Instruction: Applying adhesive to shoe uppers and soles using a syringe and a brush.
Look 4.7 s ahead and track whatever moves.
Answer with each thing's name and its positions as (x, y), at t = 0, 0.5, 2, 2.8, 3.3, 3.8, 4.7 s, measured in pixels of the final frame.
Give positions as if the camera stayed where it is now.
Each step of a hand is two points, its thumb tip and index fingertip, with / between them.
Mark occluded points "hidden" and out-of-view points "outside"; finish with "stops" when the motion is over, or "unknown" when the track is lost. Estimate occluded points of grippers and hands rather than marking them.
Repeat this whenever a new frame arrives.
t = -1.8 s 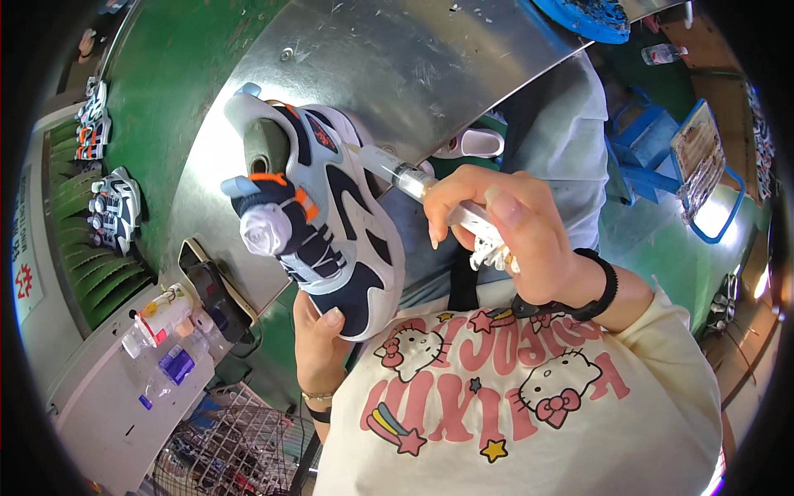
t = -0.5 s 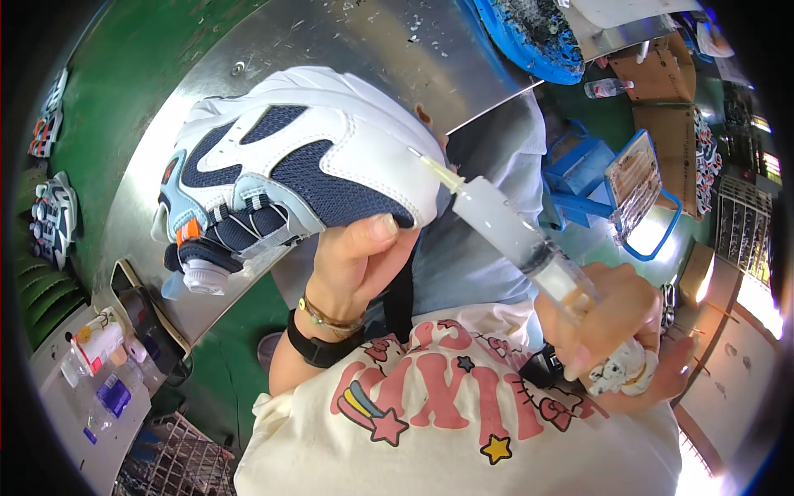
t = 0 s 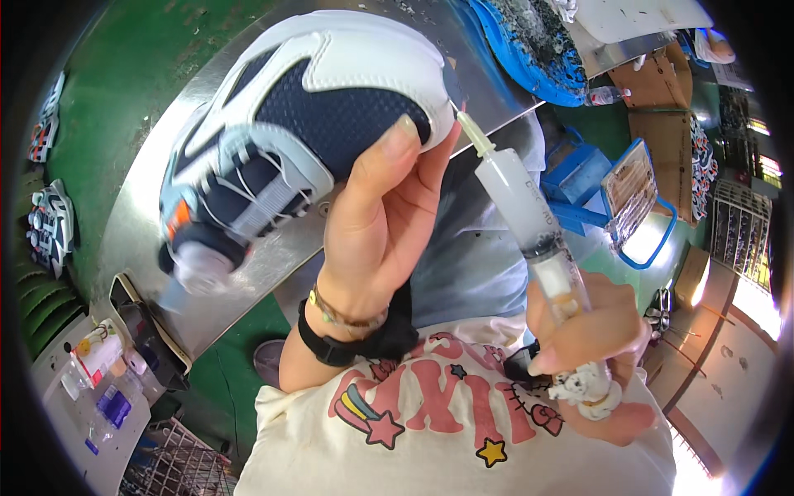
glue syringe: (533, 229) (492, 243) (615, 100) (593, 121) (609, 213) (532, 154) (440, 201)
navy and white sneaker: (298, 143) (251, 105) (59, 182) stops
navy and white sneaker: hidden hidden outside (236, 240) (319, 183) (306, 91) (258, 149)
left hand: (398, 130)/(414, 66) (309, 84)/(374, 79) outside (111, 246)/(92, 206) (238, 144)/outside unknown
right hand: (644, 443)/(551, 355) (561, 413)/(501, 346) (662, 158)/(609, 149) (623, 130)/(578, 146) (751, 335)/(674, 348) (727, 236)/(637, 267) (595, 221)/(486, 260)

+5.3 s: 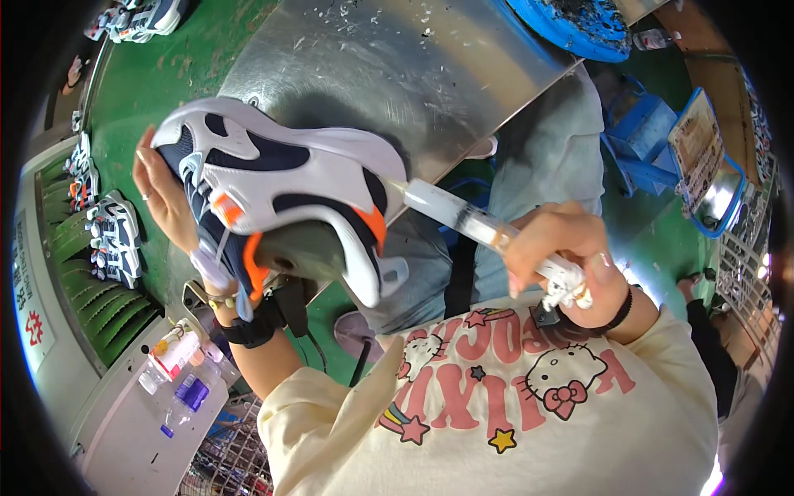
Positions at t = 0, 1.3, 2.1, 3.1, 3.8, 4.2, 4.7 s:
glue syringe: (471, 223) (464, 270) (554, 312) (594, 239) (647, 182) (628, 48) (650, 72)
navy and white sneaker: (285, 192) (345, 255) (361, 235) (310, 122) (157, 144) (114, 195) (114, 195)
navy and white sneaker: (151, 17) (151, 17) (151, 17) (151, 17) (151, 17) (151, 17) (140, 44)
left hand: (144, 161)/(156, 133) (380, 346)/(374, 280) (445, 318)/(441, 217) (384, 92)/(438, 55) (141, 159)/(163, 132) (143, 100)/(168, 88) (146, 60)/(158, 56)
right hand: (599, 259)/(516, 282) (567, 273)/(478, 302) (681, 372)/(570, 369) (663, 428)/(592, 353) (707, 376)/(633, 272) (722, 136)/(639, 104) (729, 123)/(658, 113)

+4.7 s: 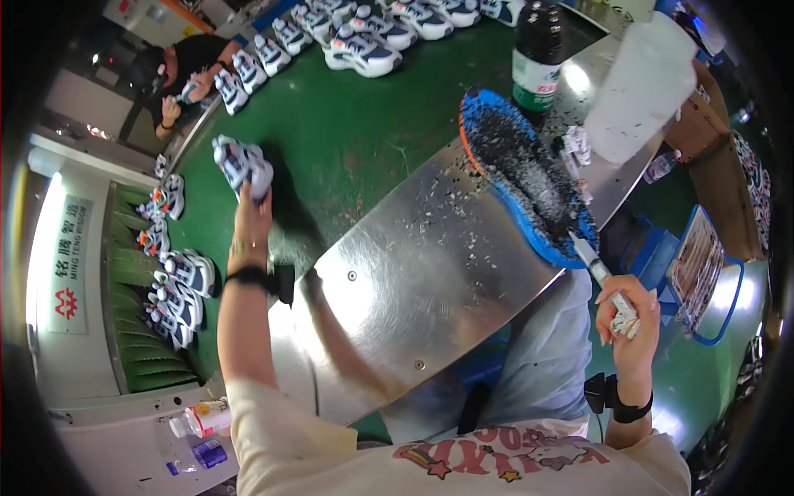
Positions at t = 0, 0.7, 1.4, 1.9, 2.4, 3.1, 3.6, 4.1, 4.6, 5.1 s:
glue syringe: (598, 273) (587, 289) (544, 391) (524, 364) (482, 362) (504, 385) (482, 371) (471, 397) (493, 405) (507, 420)
navy and white sneaker: (243, 166) (353, 404) (443, 485) (436, 393) (394, 343) (380, 340) (360, 338) (378, 389) (410, 393) (418, 392)
left hand: (244, 180)/(252, 178) (277, 411)/(278, 396) (437, 384)/(410, 297) (382, 359)/(349, 266) (300, 285)/(304, 236) (276, 274)/(289, 235) (280, 347)/(286, 333) (352, 446)/(355, 428) (422, 453)/(414, 411) (438, 445)/(439, 401)
right hand: (655, 289)/(604, 299) (635, 290)/(582, 310) (687, 434)/(574, 456) (668, 373)/(561, 415) (580, 358)/(511, 400) (580, 381)/(532, 418) (538, 354)/(484, 396) (530, 385)/(479, 418) (559, 388)/(499, 427) (581, 406)/(525, 447)

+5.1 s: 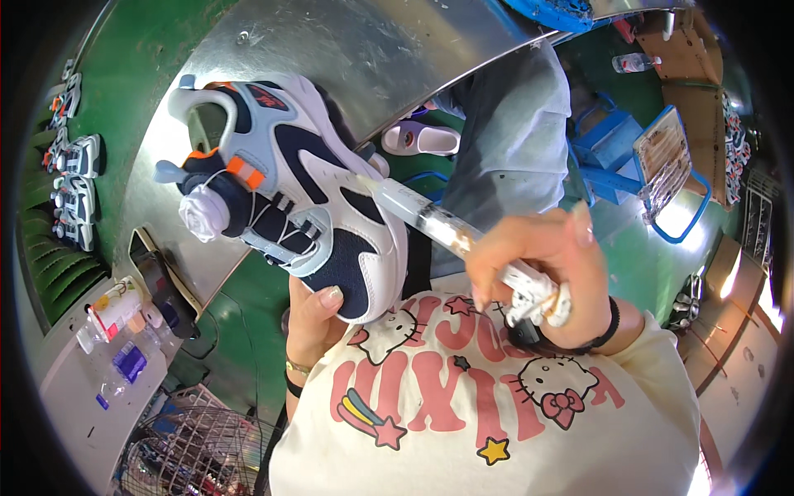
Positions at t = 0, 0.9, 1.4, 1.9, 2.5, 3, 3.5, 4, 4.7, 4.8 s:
glue syringe: (444, 231) (563, 161) (527, 137) (610, 73) (582, 14) (617, 47) (602, 2) (575, 33) (569, 16) (528, 20)
navy and white sneaker: (298, 198) (330, 91) (288, 32) (157, 76) (87, 148) stops
navy and white sneaker: hidden hidden hidden hidden hidden hidden (235, 213) (189, 156) hidden hidden
left hand: (334, 289)/(340, 224) (417, 83)/(423, 26) outside (160, 60)/(191, 39) outside unknown
right hand: (603, 203)/(479, 296) (749, 292)/(593, 311) (676, 297)/(541, 257) (739, 223)/(620, 189) (667, 42)/(628, 48) (691, 88)/(627, 93) (652, 36)/(596, 39) (596, 51)/(554, 69) unknown

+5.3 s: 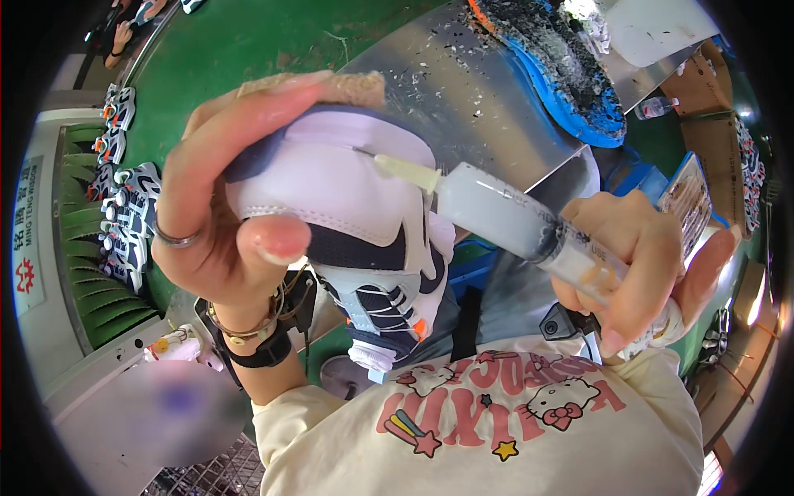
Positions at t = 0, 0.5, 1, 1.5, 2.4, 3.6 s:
glue syringe: (540, 238) (493, 223) (474, 253) (488, 268) (454, 288) (505, 340)
navy and white sneaker: (354, 229) (336, 206) (320, 217) (318, 240) (325, 288) (380, 298)
left hand: (285, 264)/(268, 73) (193, 149)/(200, 101) (181, 131)/(201, 90) (186, 148)/(201, 120) (286, 371)/(285, 351) (410, 376)/(407, 310)
right hand: (735, 227)/(611, 348) (643, 206)/(546, 293) (603, 219)/(525, 308) (600, 242)/(531, 321) (530, 258)/(474, 324) (608, 296)/(539, 378)

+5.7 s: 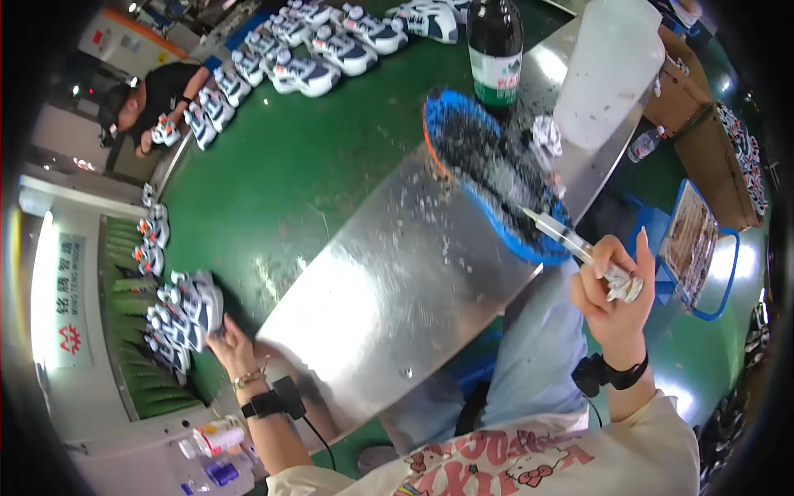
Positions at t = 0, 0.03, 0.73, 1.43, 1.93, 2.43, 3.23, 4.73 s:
glue syringe: (574, 246) (581, 234) (595, 251) (589, 251) (559, 287) (503, 378) (481, 355) (481, 355)
navy and white sneaker: (198, 305) (216, 294) (221, 288) stops
navy and white sneaker: (303, 74) (303, 74) (341, 64) (357, 411) (382, 390) (422, 344) (389, 347) (418, 341)
left hand: (229, 312)/(241, 301) (226, 316)/(237, 307) (322, 87)/(328, 94) (314, 441)/(320, 429) (366, 376)/(322, 317) (426, 401)/(378, 295) (345, 345)/(304, 276) (296, 323)/(297, 317)
right hand: (647, 236)/(604, 273) (647, 222)/(612, 258) (658, 232)/(623, 274) (645, 234)/(593, 272) (616, 278)/(575, 312) (635, 422)/(535, 450) (588, 350)/(521, 404) (533, 342)/(491, 384)

